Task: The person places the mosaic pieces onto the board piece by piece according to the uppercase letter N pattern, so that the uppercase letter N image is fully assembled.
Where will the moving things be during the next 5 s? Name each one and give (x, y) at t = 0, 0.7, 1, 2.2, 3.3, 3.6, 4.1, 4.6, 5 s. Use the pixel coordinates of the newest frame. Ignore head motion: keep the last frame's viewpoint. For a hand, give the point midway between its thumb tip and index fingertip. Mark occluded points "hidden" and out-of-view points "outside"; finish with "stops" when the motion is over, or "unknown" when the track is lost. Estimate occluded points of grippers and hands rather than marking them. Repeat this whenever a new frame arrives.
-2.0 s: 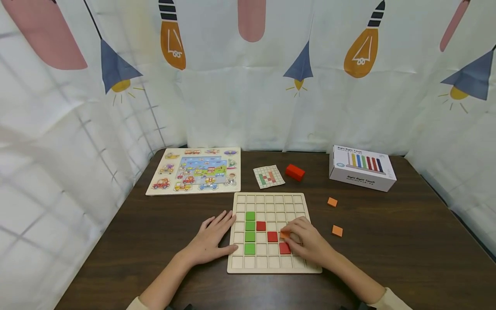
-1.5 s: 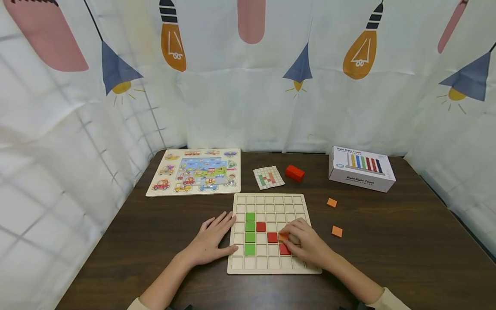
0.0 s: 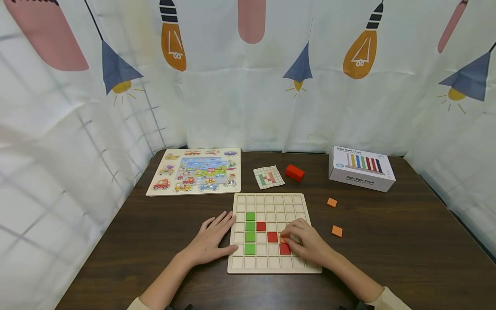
right hand: (276, 242) (274, 242) (273, 243) (299, 211) (325, 203) stops

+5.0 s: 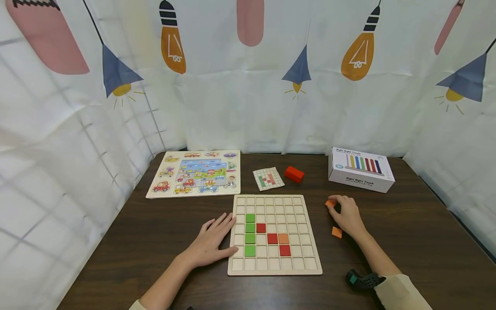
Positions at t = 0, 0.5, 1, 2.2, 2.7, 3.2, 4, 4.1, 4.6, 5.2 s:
orange square mosaic tile: (330, 203) (326, 204) (315, 207) (287, 223) (283, 227) stops
right hand: (324, 205) (318, 205) (307, 209) (277, 229) (273, 232) (273, 233) (274, 232) (274, 232) (280, 228) (291, 225)

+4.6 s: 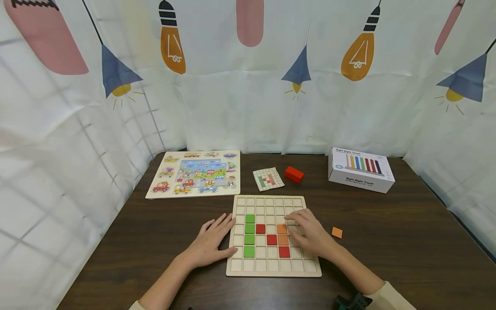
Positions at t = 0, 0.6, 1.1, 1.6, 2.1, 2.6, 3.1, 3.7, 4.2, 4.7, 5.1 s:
orange square mosaic tile: (337, 232) (337, 232) (337, 232) (337, 232) (337, 232) (336, 231) (335, 232) (334, 231) (328, 227) (313, 223) (300, 221)
right hand: (279, 228) (291, 226) (306, 225) (317, 227) (326, 232) (325, 233) (324, 234) (323, 233) (316, 230) (300, 227) (288, 225)

